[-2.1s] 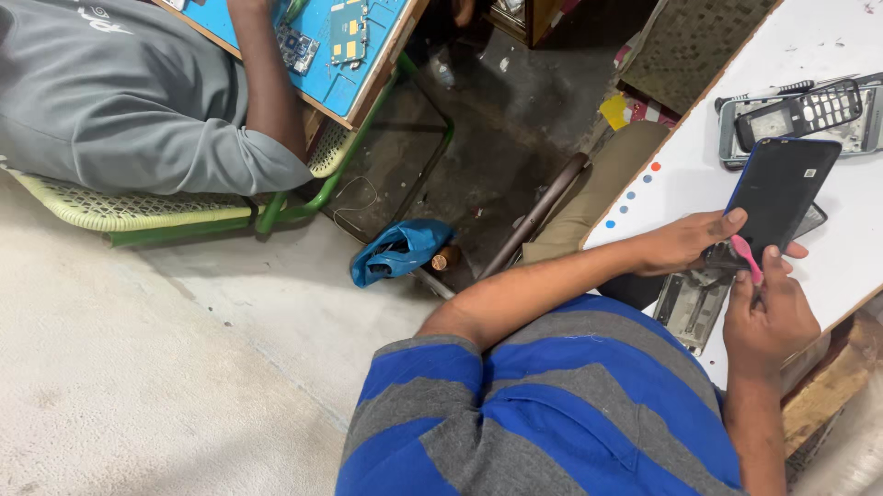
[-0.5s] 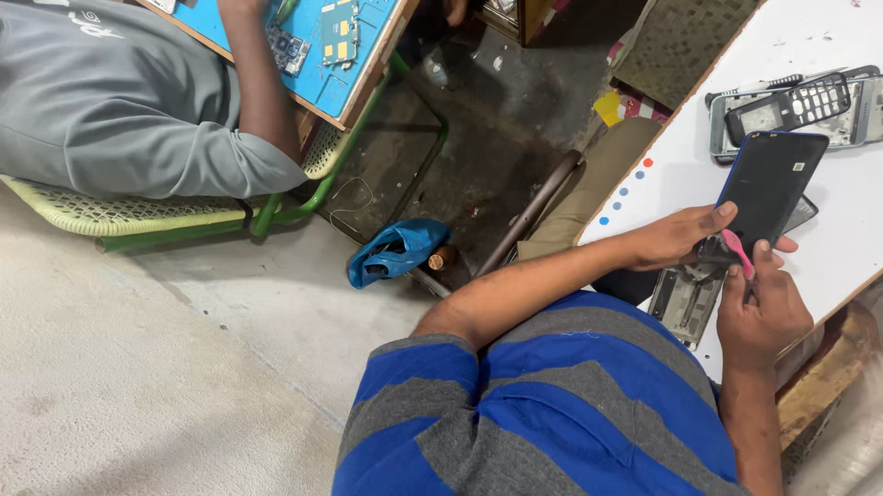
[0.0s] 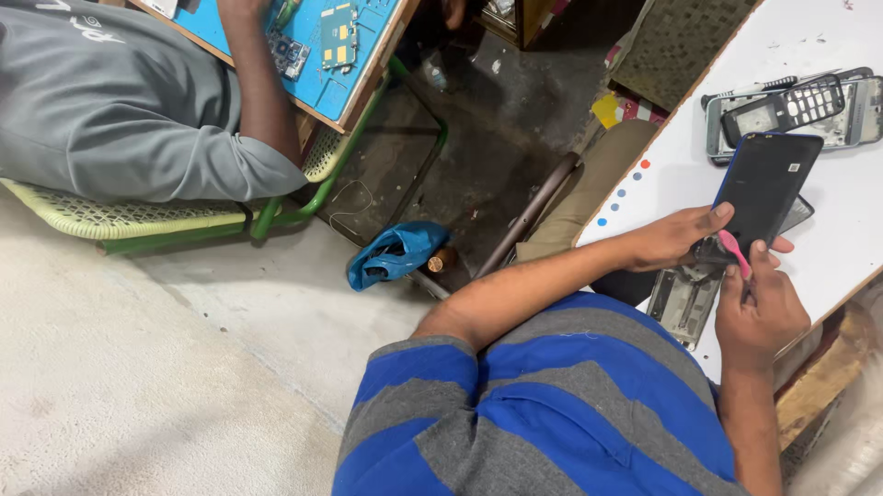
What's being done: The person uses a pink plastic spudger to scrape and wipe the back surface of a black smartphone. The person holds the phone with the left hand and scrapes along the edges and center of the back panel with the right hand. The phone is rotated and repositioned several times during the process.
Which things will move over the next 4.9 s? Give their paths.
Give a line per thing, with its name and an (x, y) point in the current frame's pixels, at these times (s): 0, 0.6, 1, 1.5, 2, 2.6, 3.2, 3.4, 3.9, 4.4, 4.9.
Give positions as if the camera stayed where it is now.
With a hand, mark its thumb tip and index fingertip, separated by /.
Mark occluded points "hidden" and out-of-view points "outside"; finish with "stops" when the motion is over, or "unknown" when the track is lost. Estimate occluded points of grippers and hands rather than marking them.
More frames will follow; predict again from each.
black smartphone: (759, 197) (757, 198) (757, 197) (754, 196) (742, 199) (709, 199) (716, 201) (717, 206) (723, 205) (722, 207) (715, 210)
pink plastic spudger: (735, 254) (735, 253) (734, 253) (733, 252) (734, 253) (718, 239) (717, 240) (715, 244) (718, 241) (716, 244) (727, 242)
left hand: (723, 204)/(751, 235) (721, 205)/(753, 234) (722, 203)/(749, 234) (720, 201)/(751, 234) (711, 202)/(722, 239) (688, 204)/(728, 235) (689, 205)/(711, 239) (689, 209)/(730, 235) (693, 205)/(734, 231) (687, 200)/(740, 232) (687, 212)/(732, 234)
right hand: (736, 269)/(757, 251) (735, 268)/(755, 250) (734, 267)/(754, 248) (734, 267)/(753, 247) (722, 269)/(762, 249) (732, 275)/(737, 245) (726, 273)/(730, 250) (722, 276)/(730, 252) (722, 270)/(734, 248) (720, 273)/(732, 250) (727, 278)/(740, 250)

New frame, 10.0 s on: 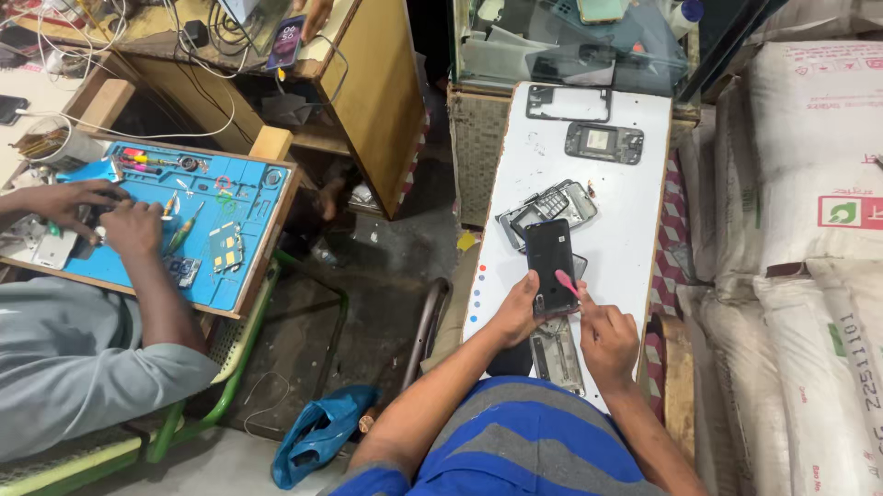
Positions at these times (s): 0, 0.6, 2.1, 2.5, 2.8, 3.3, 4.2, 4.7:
black smartphone: (552, 266) (551, 266) (552, 267) (554, 270) (554, 268) (554, 267) (575, 280) (623, 278)
pink plastic spudger: (568, 284) (574, 281) (560, 291) (558, 298) (557, 297) (557, 296) (573, 311) (603, 306)
left hand: (527, 270)/(568, 276) (528, 271)/(566, 276) (530, 271)/(566, 280) (529, 272)/(570, 277) (530, 270)/(571, 277) (530, 271)/(572, 275) (546, 282)/(587, 289) (584, 289)/(614, 299)
right hand: (584, 311)/(578, 291) (586, 312)/(579, 298) (581, 316)/(574, 294) (577, 313)/(575, 307) (577, 321)/(569, 305) (575, 319)/(568, 300) (564, 332)/(581, 300) (588, 320)/(623, 289)

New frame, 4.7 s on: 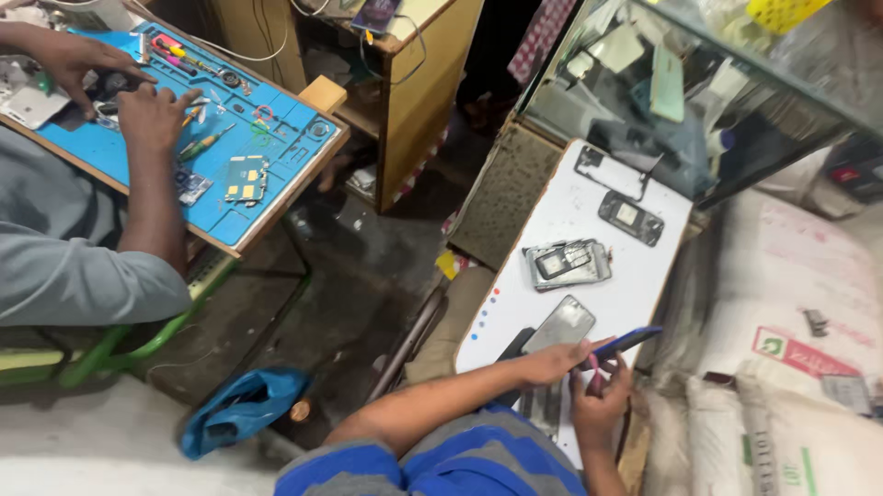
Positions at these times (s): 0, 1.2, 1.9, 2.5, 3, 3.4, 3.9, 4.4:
black smartphone: (621, 344) (567, 330) (568, 331) (567, 334) (563, 334) (570, 331) (566, 333) (565, 337)
pink plastic spudger: (595, 364) (575, 357) (570, 357) stops
left hand: (587, 343)/(602, 361) (539, 326)/(534, 324) (542, 327)/(537, 326) (544, 331)/(537, 329) (556, 310)/(561, 313) outside unknown
right hand: (577, 372)/(617, 354) (584, 370)/(594, 349) (580, 368)/(592, 346) (580, 365)/(590, 350) stops

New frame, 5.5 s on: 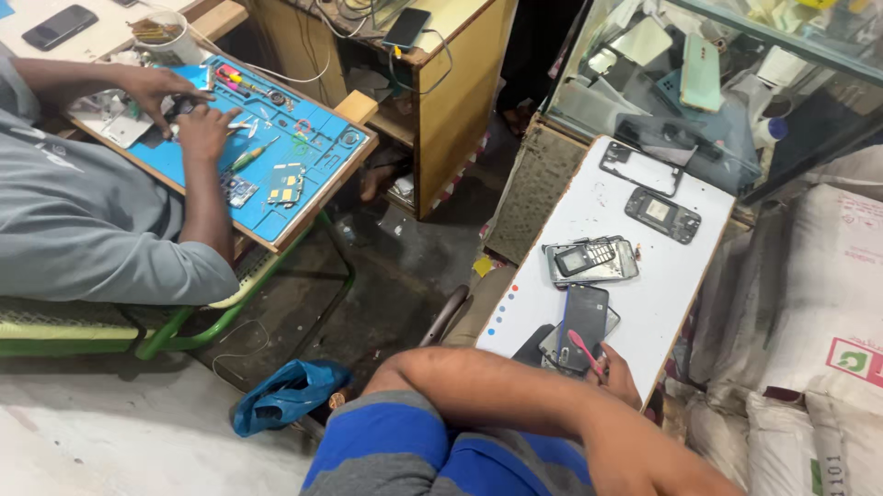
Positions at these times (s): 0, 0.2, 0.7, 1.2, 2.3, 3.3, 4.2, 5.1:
black smartphone: (581, 328) (580, 321) (596, 332) (593, 333) (570, 326) (549, 305) (555, 318) (564, 324)
pink plastic spudger: (585, 351) (573, 341) (608, 358) (610, 365) (584, 364) (570, 344) (592, 342) (579, 345)
left hand: outside (649, 428)/(681, 421) (556, 336)/(555, 326) (563, 340)/(562, 326) (552, 327)/(545, 317) (533, 313)/(536, 318) (540, 323)/(542, 330) (548, 331)/(552, 331)
right hand: (591, 367)/(605, 344) (594, 367)/(603, 352) (614, 368)/(623, 352) (614, 368)/(620, 354) (591, 362)/(606, 347) (589, 378)/(576, 346) (598, 364)/(608, 346) (587, 365)/(598, 347)

